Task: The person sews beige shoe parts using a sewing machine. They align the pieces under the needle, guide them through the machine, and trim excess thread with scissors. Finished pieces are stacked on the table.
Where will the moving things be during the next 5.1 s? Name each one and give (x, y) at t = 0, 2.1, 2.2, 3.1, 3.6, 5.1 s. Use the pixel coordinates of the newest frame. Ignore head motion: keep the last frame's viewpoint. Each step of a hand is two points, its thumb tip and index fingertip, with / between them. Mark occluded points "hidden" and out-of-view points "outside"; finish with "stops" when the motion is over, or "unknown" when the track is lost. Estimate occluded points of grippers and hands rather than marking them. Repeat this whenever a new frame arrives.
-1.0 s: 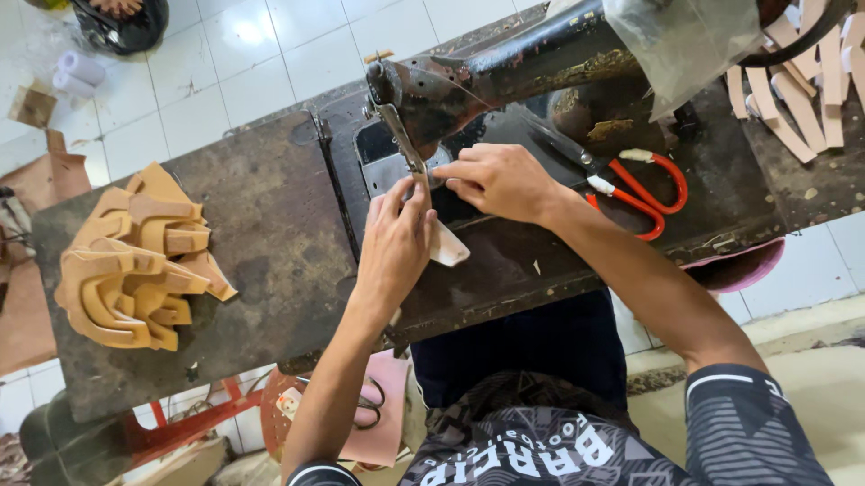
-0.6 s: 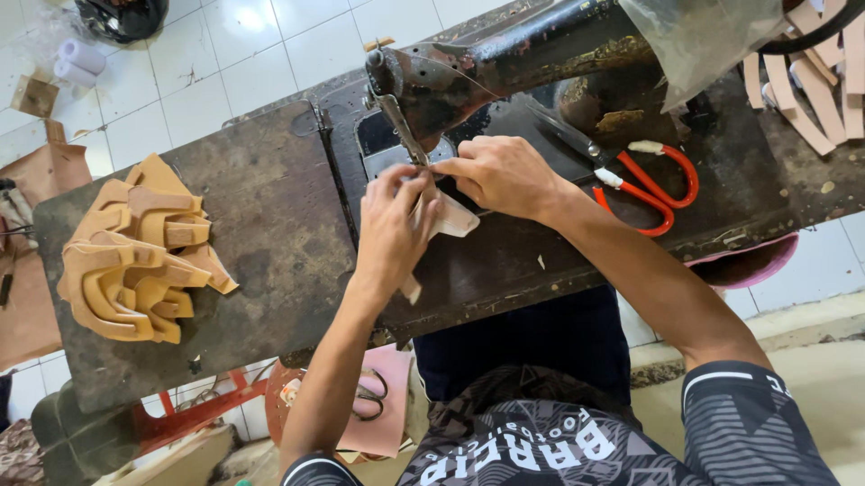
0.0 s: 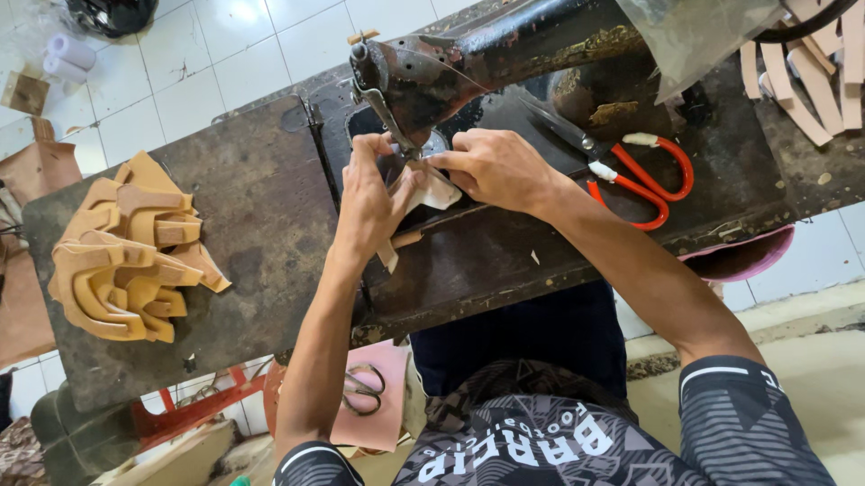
beige U-shaped shoe piece: (430, 189) (337, 132) (350, 119) stops
beige U-shaped shoe piece with yellow backing: (119, 255) (119, 255) (119, 255) (123, 253) (472, 219) (428, 242)
left hand: (417, 170)/(384, 150) (406, 166)/(371, 110) (396, 168)/(357, 122) (159, 252)/(118, 224) (441, 202)/(447, 192) (434, 200)/(423, 196)

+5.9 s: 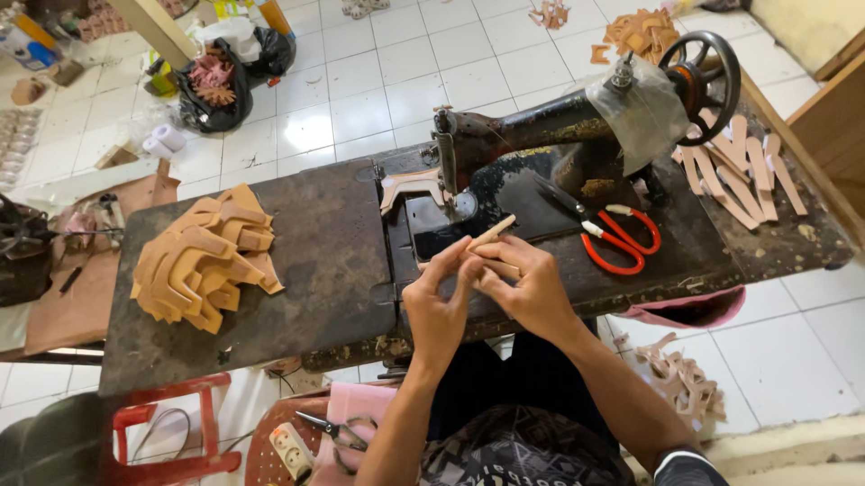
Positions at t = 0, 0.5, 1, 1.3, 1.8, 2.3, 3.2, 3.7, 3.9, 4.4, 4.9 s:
beige U-shaped shoe piece: (411, 185) (411, 185) (411, 185) (411, 185) (411, 185) (411, 185) (405, 179) (426, 159) (426, 158) (404, 129) (544, 252)
beige U-shaped shoe piece with yellow backing: (484, 252) (487, 251) (490, 262) (486, 255) (481, 246) (482, 241) (474, 227) stops
red-handled scissors: (603, 227) (603, 227) (603, 227) (603, 227) (603, 227) (603, 227) (592, 235) (521, 223) (520, 220) (538, 222) (593, 231)
left hand: (468, 261)/(460, 240) (458, 250)/(455, 238) (459, 268)/(462, 253) (457, 259)/(458, 245) (452, 250)/(451, 238) (452, 245)/(452, 236) (426, 213)/(420, 203) (431, 167)/(424, 153) (432, 162)/(429, 147) (398, 147)/(394, 142) (521, 274)/(520, 267)
right hand: (484, 269)/(478, 252) (473, 233)/(482, 218) (477, 239)/(474, 225) (472, 210)/(476, 207) (463, 182)/(464, 136) (476, 199)/(487, 209) (598, 255)/(602, 220) (505, 244)/(534, 223) (505, 236)/(529, 219) (521, 237)/(547, 220) (530, 304)/(539, 287)

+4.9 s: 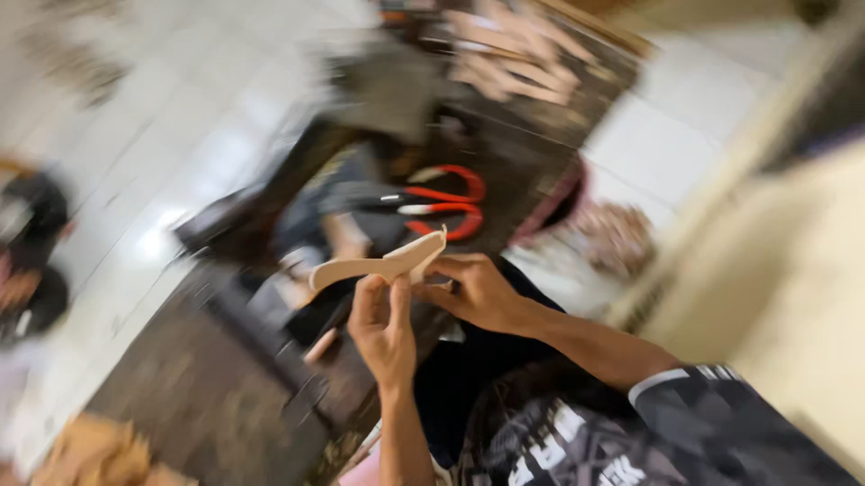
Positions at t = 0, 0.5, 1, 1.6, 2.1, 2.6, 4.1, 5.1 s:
beige U-shaped shoe piece: (385, 265) (685, 194) hidden hidden hidden hidden hidden hidden
beige U-shaped shoe piece with yellow backing: (318, 263) (318, 263) (318, 263) (329, 252) (316, 237) (318, 239) (328, 263) (332, 279)
left hand: (394, 282)/(389, 275) (399, 276)/(398, 268) (406, 276)/(406, 271) (321, 280)/(305, 258) (321, 274)/(303, 254) (315, 266)/(299, 250) (347, 281)/(333, 261) (324, 294)/(315, 280)
right hand: (421, 302)/(420, 277) (680, 205)/(677, 215) (529, 282)/(528, 290) (390, 218)/(372, 195) (323, 258)/(313, 246) (324, 255)/(314, 244) (368, 249)/(357, 236) (369, 273)/(359, 266)

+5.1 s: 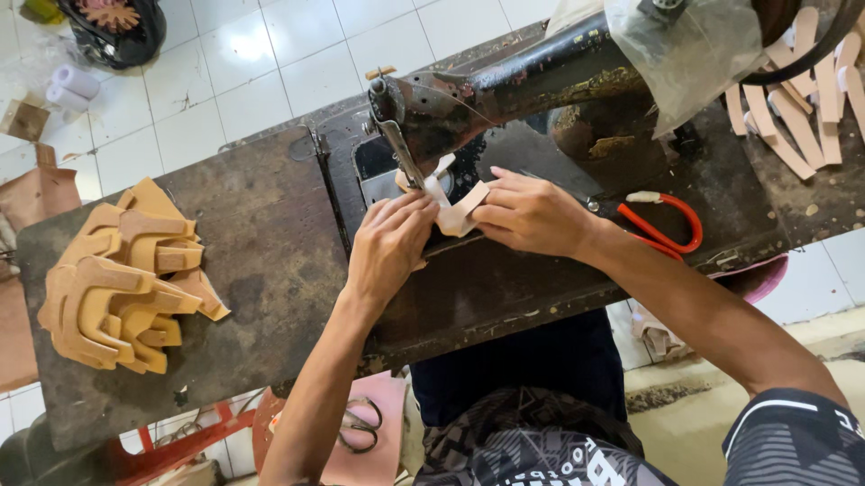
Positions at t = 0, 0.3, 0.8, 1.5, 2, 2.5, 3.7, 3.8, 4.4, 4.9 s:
beige U-shaped shoe piece with yellow backing: (449, 215) (445, 212) (439, 209) (437, 206) (438, 196) (437, 191) (421, 197) (422, 196) (362, 207) (376, 215)
left hand: (431, 223)/(433, 205) (430, 225)/(435, 201) (445, 244)/(439, 220) (434, 242)/(440, 217) (421, 226)/(433, 201) (407, 217)/(416, 205) (413, 200)/(405, 168) (413, 198)/(407, 166) (417, 221)/(406, 210) (433, 212)/(404, 198)
right hand: (484, 231)/(481, 219) (476, 230)/(469, 220) (478, 237)/(470, 225) (477, 235)/(470, 221) (473, 224)/(462, 210) (470, 239)/(441, 223) (441, 161)/(430, 155) (442, 165)/(429, 156) (436, 176)/(421, 150) (433, 179)/(416, 145)

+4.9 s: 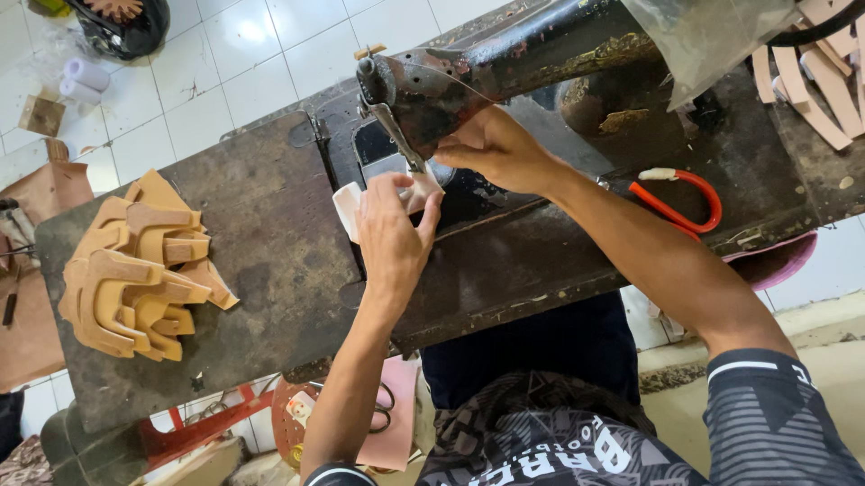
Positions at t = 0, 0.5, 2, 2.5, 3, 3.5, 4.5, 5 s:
beige U-shaped shoe piece with yellow backing: (378, 200) (370, 166) (398, 149) (396, 170) (390, 172) (386, 181) (392, 198) (392, 198)
narrow beige strip: hidden hidden hidden hidden hidden outside (482, 266) (471, 309)
small white tab: hidden hidden hidden hidden hidden hidden (462, 190) (506, 159)
left hand: (437, 195)/(406, 181) (423, 180)/(394, 170) (418, 172)/(387, 157) (425, 177)/(398, 176) (449, 192)/(430, 196) (462, 190)/(443, 193) (459, 206)/(464, 201) (463, 236)/(464, 238)
right hand: (436, 161)/(417, 125) (435, 161)/(417, 125) (422, 111)/(408, 81) (557, 196)/(561, 164) (731, 127)/(721, 119) outside (475, 217)/(475, 198) (500, 173)/(506, 171)

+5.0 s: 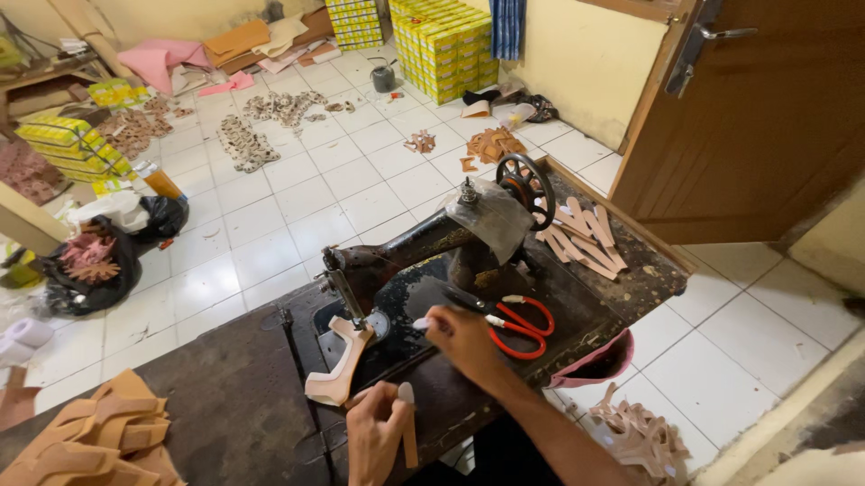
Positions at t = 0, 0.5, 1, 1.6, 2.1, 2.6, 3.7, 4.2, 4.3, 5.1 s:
beige U-shaped shoe piece with yellow backing: (341, 367) (341, 367) (344, 345) (346, 346) (344, 347) (337, 344) (340, 338) (341, 335) (336, 341) (399, 363)
narrow beige strip: (408, 425) (419, 373) (405, 345) stops
small white tab: (422, 324) (431, 333) (417, 340) (373, 343) (367, 345) (365, 340) (360, 342) (357, 345) (358, 347) hidden
black sewing machine handwheel: (524, 192) (524, 192) (524, 192) (524, 192) (524, 192) (538, 198) (539, 211) stops
left hand: (401, 392)/(402, 395) (415, 362)/(391, 356) (374, 359)/(362, 343) (370, 367)/(365, 358) (368, 369)/(365, 353) (365, 369)/(366, 337) (355, 363)/(356, 346) (350, 364)/(354, 348) (357, 366)/(356, 348) (374, 365)/(364, 353)
right hand: (419, 334)/(424, 333) (432, 332)/(433, 320) (426, 339)/(423, 332) (378, 338)/(382, 335) (374, 335)/(393, 336) (538, 185)/(543, 174) (348, 270)/(331, 257) (379, 307)/(371, 299) (384, 312)/(380, 311) (376, 309)/(366, 307)

